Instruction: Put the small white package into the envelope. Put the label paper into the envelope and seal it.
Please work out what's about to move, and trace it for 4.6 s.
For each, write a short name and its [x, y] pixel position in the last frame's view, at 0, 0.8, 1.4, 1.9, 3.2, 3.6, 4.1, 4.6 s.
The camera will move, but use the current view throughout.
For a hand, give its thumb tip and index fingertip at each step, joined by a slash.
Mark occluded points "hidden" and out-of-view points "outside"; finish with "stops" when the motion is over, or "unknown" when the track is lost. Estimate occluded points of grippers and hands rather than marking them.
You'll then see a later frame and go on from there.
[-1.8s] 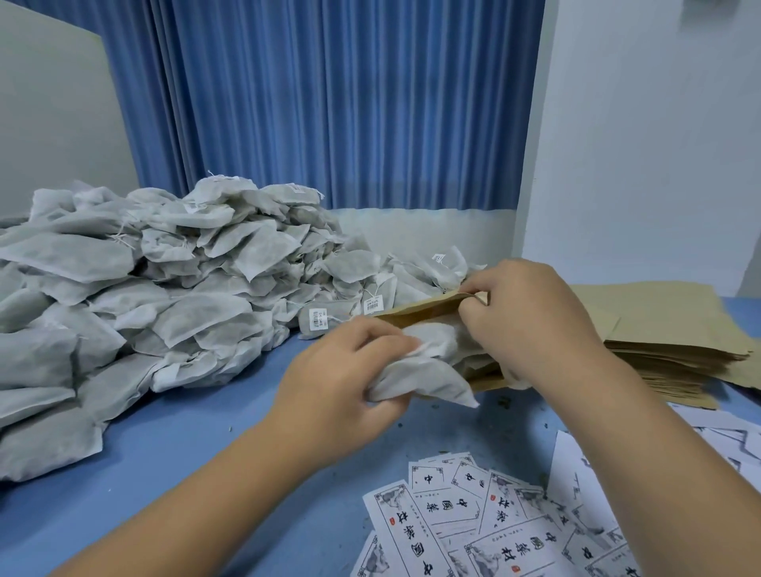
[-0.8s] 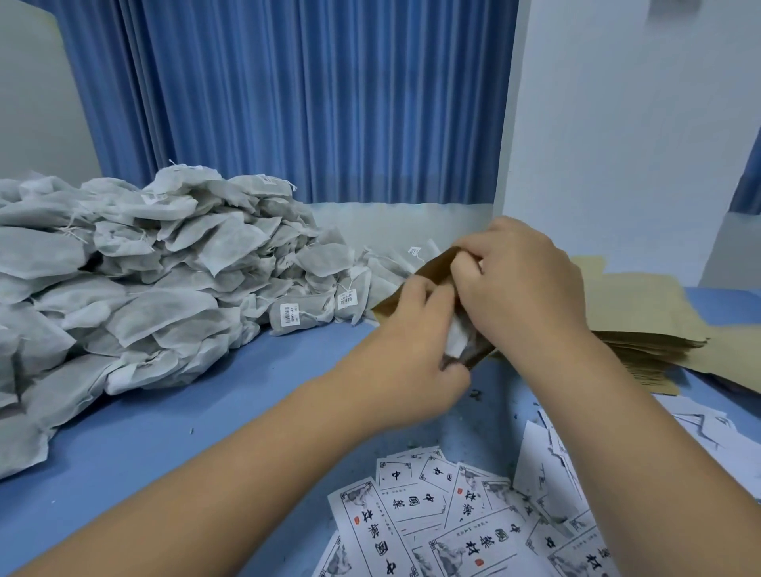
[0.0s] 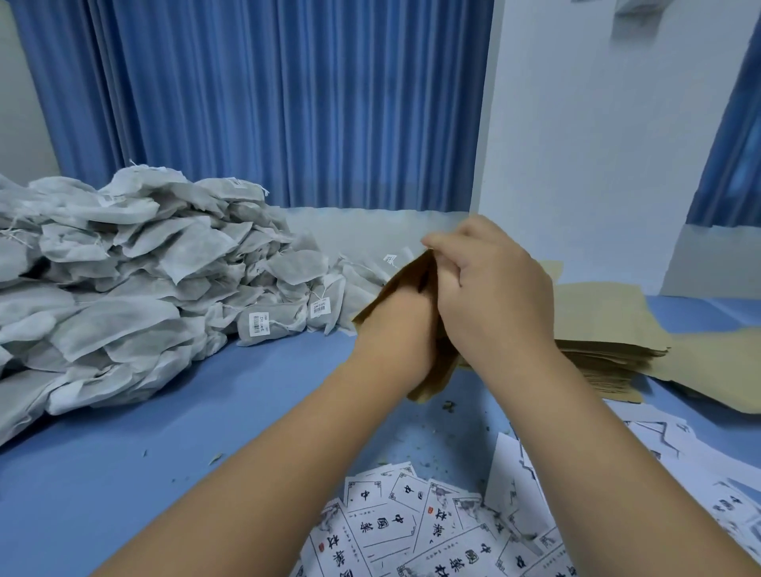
kraft paper envelope: [434, 321] [463, 329] [505, 273] [517, 272] [500, 345] [488, 344] [496, 330] [516, 319]
printed label paper: [454, 562] [454, 562] [454, 562] [454, 562] [445, 567] [467, 477] [499, 378] hidden
left hand: [435, 301]/[434, 277] [414, 290]/[435, 294] [428, 265]/[458, 265] [439, 276]/[466, 252] [442, 322]/[445, 281] [435, 321]/[453, 292] [427, 342]/[468, 301] [442, 319]/[479, 279]
right hand: [448, 250]/[426, 249] [483, 265]/[460, 240] [447, 315]/[447, 315] [467, 302]/[453, 292] outside/[414, 532] [471, 492]/[471, 501] [526, 438]/[523, 436] [474, 350]/[465, 357]

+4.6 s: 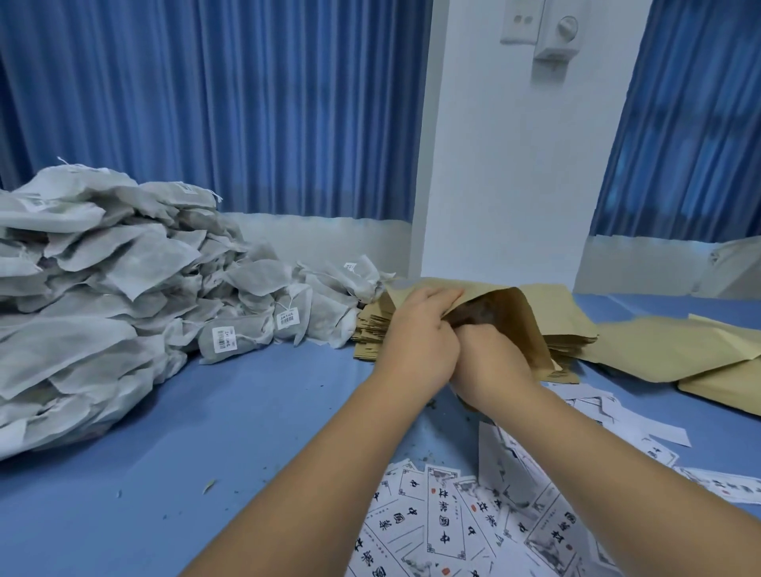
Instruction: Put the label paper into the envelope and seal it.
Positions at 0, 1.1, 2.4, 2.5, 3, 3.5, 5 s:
kraft paper envelope: [490, 319] [501, 309] [427, 373] [394, 410] [349, 507] [347, 486] [342, 472]
printed label paper: hidden hidden hidden hidden [348, 410] [347, 421] [349, 436]
left hand: [428, 323]/[456, 285] [425, 314]/[464, 281] [315, 385]/[367, 299] [276, 444]/[340, 339] [253, 509]/[292, 427] outside/[374, 499] outside
right hand: [453, 349]/[444, 357] [470, 353]/[475, 365] [474, 424]/[460, 387] [458, 447]/[445, 416] [440, 548]/[387, 504] outside [462, 528]/[437, 525]

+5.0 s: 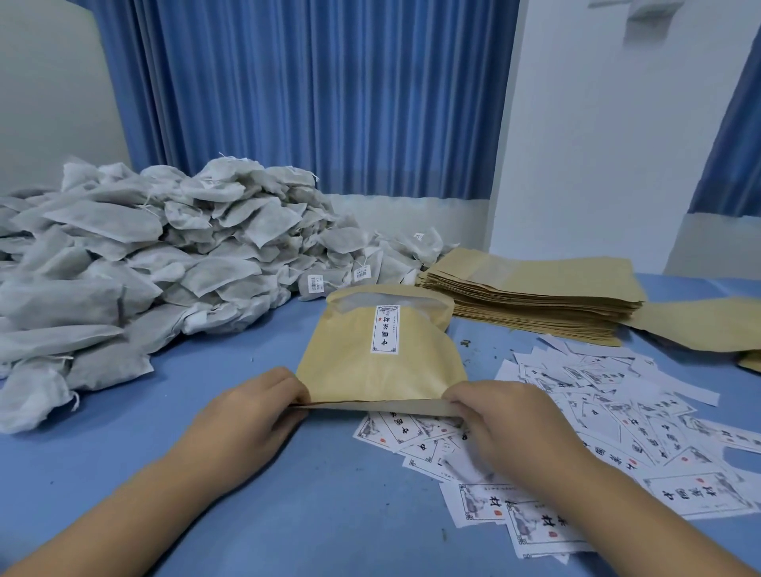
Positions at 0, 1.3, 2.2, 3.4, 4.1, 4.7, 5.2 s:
kraft paper envelope: [380, 355] [398, 355] [398, 354] [396, 343] [547, 337] outside outside
printed label paper: [385, 330] [396, 325] [405, 324] [400, 309] [580, 286] outside outside
left hand: [301, 413]/[305, 410] [356, 402]/[339, 417] [393, 419]/[392, 411] [328, 364]/[310, 334] [507, 328]/[513, 319] outside outside
right hand: [459, 403]/[444, 402] [487, 413]/[474, 407] [470, 408]/[458, 405] [477, 381]/[444, 365] [679, 394]/[633, 367] outside outside

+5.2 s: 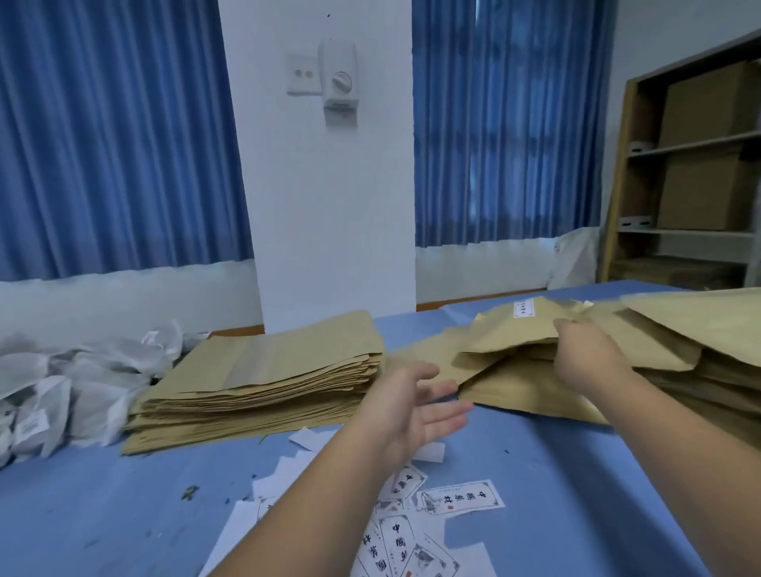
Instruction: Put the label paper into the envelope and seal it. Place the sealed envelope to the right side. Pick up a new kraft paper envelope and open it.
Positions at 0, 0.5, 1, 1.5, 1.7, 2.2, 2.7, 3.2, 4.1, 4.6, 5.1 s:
kraft paper envelope: [541, 327] [500, 327] stops
kraft paper envelope: [274, 355] [274, 355] [274, 355] [269, 357] [261, 362] [177, 424] [207, 441] [232, 390] [188, 405] [190, 419] [180, 413]
left hand: [442, 373]/[445, 375] [273, 411]/[283, 405] [117, 502]/[138, 474] [134, 506]/[149, 479] [131, 486]/[154, 459] [137, 487]/[123, 494] [111, 454]/[156, 444] [130, 434]/[175, 422] [130, 446]/[166, 429] [145, 450]/[165, 432] [130, 442]/[173, 430]
right hand: [572, 350]/[558, 334] [409, 384]/[398, 378] [285, 422]/[267, 372] [336, 390]/[314, 354] [321, 383]/[303, 378] [131, 545]/[106, 500] [242, 533]/[193, 506] [142, 436]/[141, 445] [124, 471]/[135, 457] [140, 456]/[137, 454] [143, 434]/[143, 447]

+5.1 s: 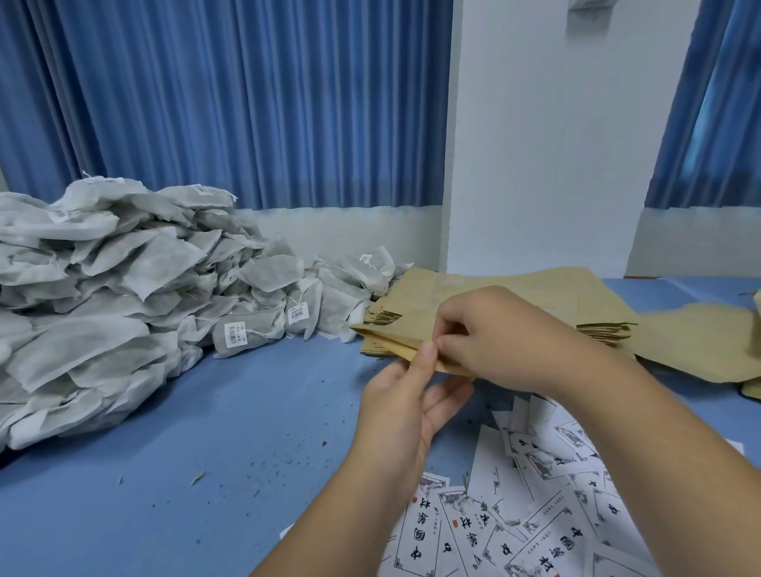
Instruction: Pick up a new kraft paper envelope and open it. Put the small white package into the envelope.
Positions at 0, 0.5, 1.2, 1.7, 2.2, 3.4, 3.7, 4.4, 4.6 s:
kraft paper envelope: [464, 327] [467, 343] [464, 339] [462, 333] [414, 328] [427, 295] [426, 310] [422, 307] [432, 307]
small white package: [271, 272] [271, 272] [271, 272] [271, 272] [271, 272] [271, 272] [278, 268] [280, 258] [276, 248]
left hand: [431, 341]/[447, 341] [439, 372]/[454, 354] [432, 377]/[448, 357] [412, 383]/[421, 361] [379, 385]/[382, 364] [304, 298]/[310, 293] [258, 291]/[275, 264] [266, 281]/[288, 265] [277, 262]/[274, 257]
right hand: [436, 338]/[436, 349] [438, 341]/[441, 350] [438, 334]/[443, 343] [414, 370]/[410, 350] [431, 327]/[442, 341] [448, 277]/[415, 281] [439, 307]/[406, 301] [441, 317]/[407, 306] [443, 314]/[411, 304]

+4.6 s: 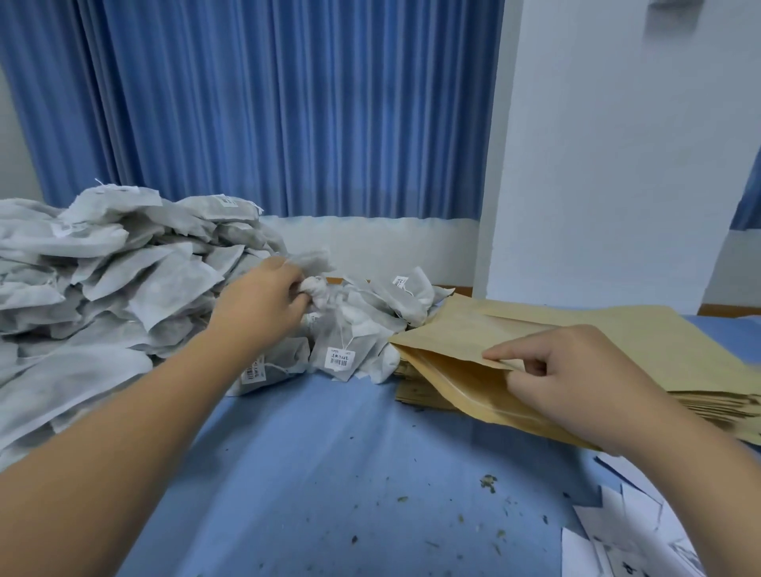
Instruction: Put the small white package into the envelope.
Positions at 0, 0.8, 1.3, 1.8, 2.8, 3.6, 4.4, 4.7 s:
kraft paper envelope: [499, 363] [500, 374] [499, 370] [523, 379] [497, 376] [471, 354] [496, 369] [497, 371]
small white package: [303, 271] [348, 454] [349, 431] [450, 421] [459, 408] [457, 408] [487, 387] [489, 386]
left hand: [304, 289]/[300, 282] [338, 509]/[367, 392] [341, 467]/[361, 398] [428, 480]/[464, 403] [442, 434]/[445, 379] [472, 449]/[459, 385] [373, 339]/[337, 294] [348, 348]/[335, 352]
right hand: [514, 374]/[471, 357] [510, 374]/[469, 361] [510, 371]/[472, 359] [498, 357]/[468, 351] [468, 351]/[450, 367] [429, 339]/[410, 349] [510, 346]/[488, 347] [511, 343]/[495, 345]

